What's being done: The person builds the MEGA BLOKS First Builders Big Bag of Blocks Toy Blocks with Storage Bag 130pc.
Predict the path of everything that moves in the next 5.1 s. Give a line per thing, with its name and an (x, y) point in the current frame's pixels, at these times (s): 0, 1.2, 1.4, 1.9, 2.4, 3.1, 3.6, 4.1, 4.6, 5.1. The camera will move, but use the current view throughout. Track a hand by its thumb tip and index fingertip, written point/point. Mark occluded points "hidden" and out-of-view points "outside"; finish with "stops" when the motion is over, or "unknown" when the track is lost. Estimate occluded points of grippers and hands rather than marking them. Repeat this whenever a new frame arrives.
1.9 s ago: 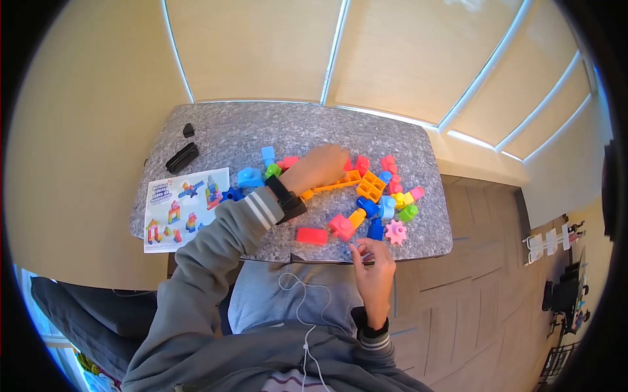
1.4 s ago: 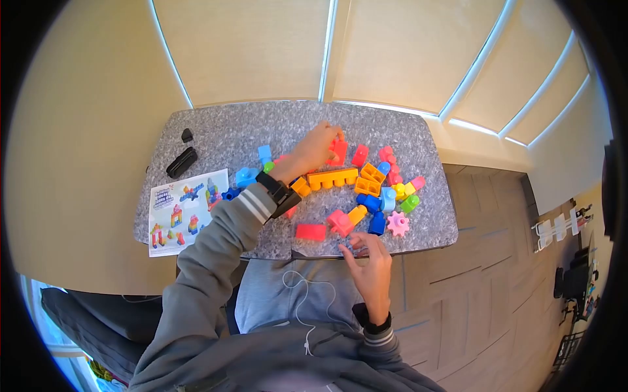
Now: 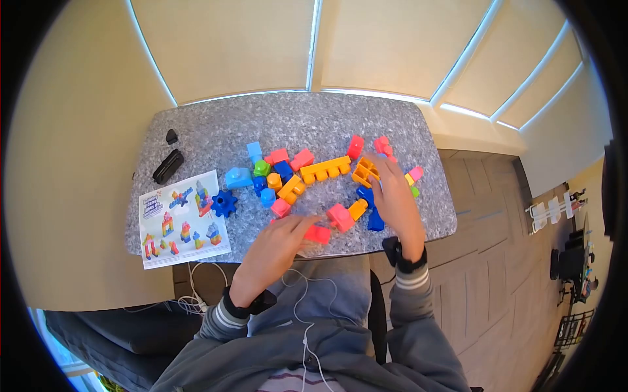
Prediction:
red block: (276, 223) hidden hidden (287, 230) (297, 232) (301, 236) (303, 238) (292, 239) stops
red block: (355, 146) (343, 151) (349, 144) (345, 243) (342, 229) (340, 236) stops
left hand: (303, 242)/(317, 216) (302, 240)/(312, 218) (300, 239)/(311, 217) (291, 240)/(299, 207) (296, 240)/(307, 212) (304, 245)/(314, 216) (302, 243)/(319, 218) (310, 253)/(315, 216) (299, 246)/(307, 222) (308, 264)/(307, 225)
right hand: (374, 175)/(367, 155) (347, 152)/(346, 140) (351, 146)/(353, 133) (350, 251)/(351, 232) (340, 236)/(339, 216) (337, 244)/(333, 222) (333, 245)/(332, 223) (329, 249)/(332, 224) (330, 245)/(336, 222) (388, 173)/(399, 168)

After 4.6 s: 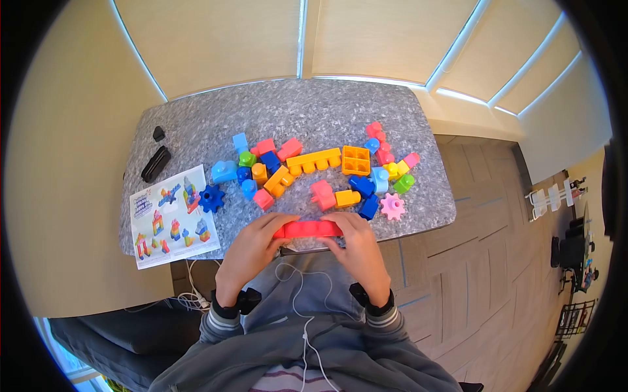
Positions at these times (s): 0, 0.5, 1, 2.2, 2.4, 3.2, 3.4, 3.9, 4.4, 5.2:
red two-stud block: (307, 228) (301, 231) (301, 231) (304, 233) (304, 234) (304, 237) hidden hidden hidden (297, 220)
red block: (332, 228) (329, 231) (329, 231) (337, 227) (337, 227) (315, 254) (313, 242) (307, 213) (308, 206) (328, 201)
long pink four-stud block: (380, 143) (380, 143) (380, 139) (299, 226) (298, 227) (309, 229) (311, 234) (287, 223) (281, 217) (294, 211)
long orange four-stud block: (314, 161) (314, 161) (314, 161) (314, 161) (314, 161) (314, 161) (314, 161) (314, 161) (320, 156) (304, 235)
left hand: (288, 240)/(295, 215) (297, 260)/(294, 218) (290, 252)/(286, 217) (278, 235)/(279, 217) (279, 235)/(280, 218) (295, 229)/(307, 209) (313, 234)/(323, 211) (286, 233)/(291, 192) (274, 229)/(279, 195) (298, 251)/(284, 193)
right hand: (320, 238)/(326, 214) (381, 161)/(392, 154) (386, 152)/(390, 150) (324, 233)/(337, 220) (324, 233)/(333, 216) (309, 263)/(326, 219) (295, 263)/(326, 211) (339, 182)/(344, 160) (341, 161)/(337, 141) (324, 231)/(330, 224)

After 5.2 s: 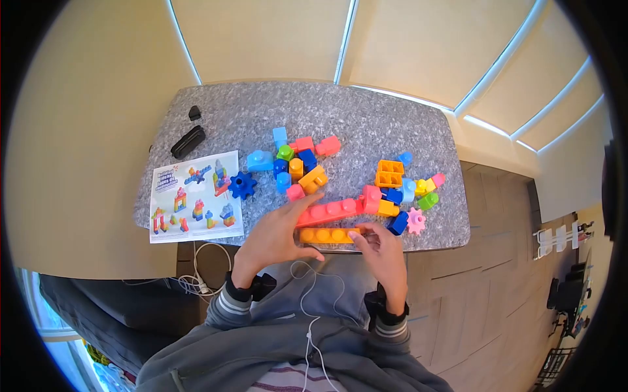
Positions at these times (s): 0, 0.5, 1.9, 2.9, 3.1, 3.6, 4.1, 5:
red block: (302, 220) (299, 222) (287, 213) stops
pink single-stud block: (302, 144) (302, 144) (307, 143) (281, 213) (297, 232) (300, 231) (308, 233) (316, 234)
pink single-stud block: (328, 146) (328, 146) (329, 142) (387, 179) (369, 229) (354, 228) (359, 234) (356, 239)
pink single-stud block: (295, 192) (295, 192) (295, 192) (295, 192) (295, 192) (295, 192) (295, 192) (309, 211)
left hand: (324, 249)/(321, 191) (319, 245)/(315, 204) (305, 141)/(310, 128) (289, 224)/(284, 195) (302, 246)/(295, 216) (308, 246)/(314, 221) (316, 245)/(321, 218) (297, 213)/(305, 190)
right hand: (349, 234)/(355, 229) (347, 232)/(363, 219) (343, 154)/(336, 128) (395, 173)/(387, 167) (374, 228)/(372, 216) (353, 233)/(356, 218) (358, 237)/(368, 225) (437, 216)/(438, 208)

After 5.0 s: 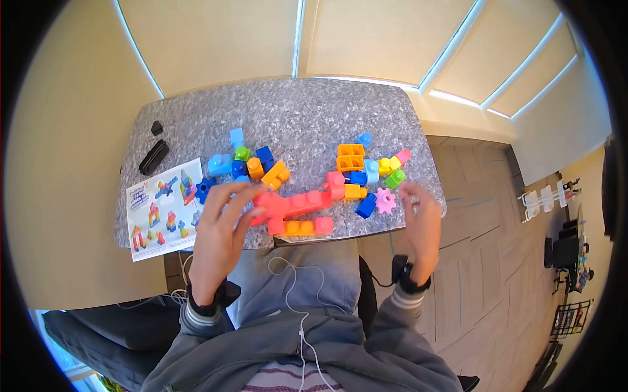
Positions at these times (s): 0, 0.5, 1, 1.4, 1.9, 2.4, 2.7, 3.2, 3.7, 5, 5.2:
pink single-stud block: (324, 225) (324, 225) (324, 225) (324, 225) (324, 225) hidden hidden hidden hidden (315, 213) (315, 214)
pink single-stud block: (268, 205) (291, 226) (290, 228) (290, 225) (283, 224) (283, 225) (283, 227) (285, 227) (284, 225) (283, 219) (284, 219)
pink single-stud block: (402, 156) (404, 157) (420, 153) (395, 177) (337, 233) (306, 230) (302, 228) (301, 227) (301, 224) (299, 216) (300, 217)
left hand: (255, 209)/(258, 186) (291, 236)/(293, 217) (286, 235)/(290, 218) (280, 232)/(290, 215) (276, 235)/(283, 215) (282, 238)/(279, 216) (280, 240)/(278, 217) (279, 238)/(279, 216) (279, 236)/(277, 213) (278, 232)/(273, 191) (283, 230)/(273, 194)
right hand: (405, 193)/(404, 184) (404, 165)/(405, 147) (416, 160)/(422, 144) (391, 188)/(393, 167) (338, 246)/(334, 216) (314, 239)/(303, 217) (310, 234)/(299, 214) (310, 237)/(299, 216) (308, 231)/(300, 213) (306, 224)/(305, 186) (303, 226)/(302, 189)

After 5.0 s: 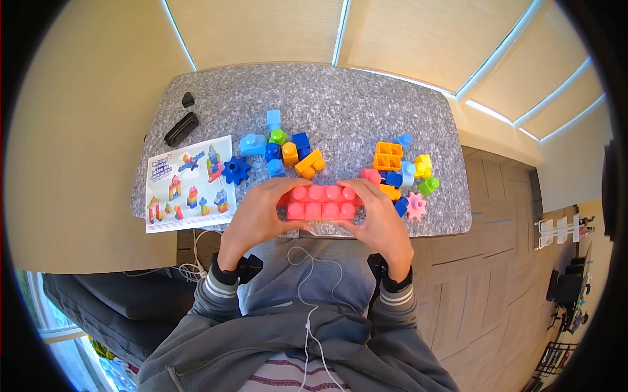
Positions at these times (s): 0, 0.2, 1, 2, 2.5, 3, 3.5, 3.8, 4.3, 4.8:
orange two-stud block: (310, 164) (310, 164) (310, 164) (310, 164) (310, 164) (310, 164) (310, 164) (314, 169) (318, 153) (332, 229)
left hand: (306, 224)/(307, 180) (312, 222)/(307, 183) (318, 205)/(290, 158) (311, 224)/(311, 179) (312, 226)/(312, 182) (312, 224)/(311, 185) (300, 179)/(300, 151) (291, 165)/(327, 150) (308, 170)/(321, 126) (325, 257)/(327, 201)
right hand: (336, 220)/(341, 180) (332, 221)/(337, 183) (351, 195)/(365, 154) (335, 222)/(343, 178) (334, 222)/(340, 182) (329, 225)/(340, 187) (336, 232)/(352, 184) (371, 230)/(396, 188) (395, 170)/(392, 154) (383, 167)/(379, 150)

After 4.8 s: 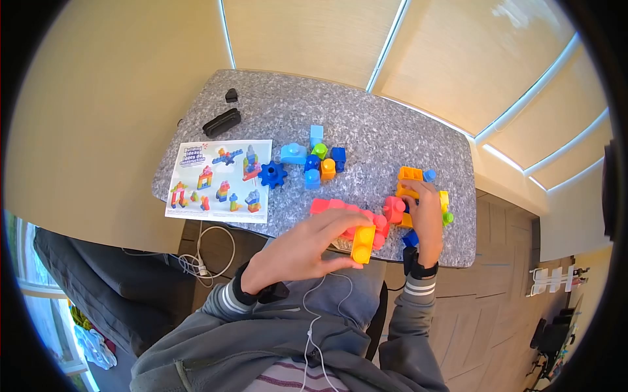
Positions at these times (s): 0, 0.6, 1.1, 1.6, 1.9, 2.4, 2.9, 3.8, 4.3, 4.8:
long pink four-stud block: (349, 210) (349, 210) (349, 210) (349, 210) (349, 210) (353, 211) (383, 221) stops
orange two-stud block: (363, 243) (348, 224) (353, 218) stops
orange two-stud block: (407, 190) (429, 218) (406, 220) (368, 223) (368, 223) (367, 226) stops
orange single-stud block: (328, 169) (328, 169) (328, 169) (328, 169) (328, 169) (328, 169) (331, 175) (343, 209) stops
left hand: (355, 267)/(368, 217) (339, 245)/(353, 200) (345, 234)/(359, 198) (343, 235)/(358, 199) (343, 238)/(361, 201) (341, 238)/(361, 197) (329, 177)/(342, 160) (338, 218)/(352, 196) (350, 220)/(354, 205) (350, 220)/(356, 204)
right hand: (407, 196)/(406, 180) (433, 218)/(435, 194) (400, 229)/(414, 202) (357, 237)/(373, 203) (355, 239)/(371, 204) (353, 244)/(371, 203) (414, 228)/(423, 217) (403, 226)/(410, 213) (403, 224)/(409, 208) (396, 232)/(406, 209)

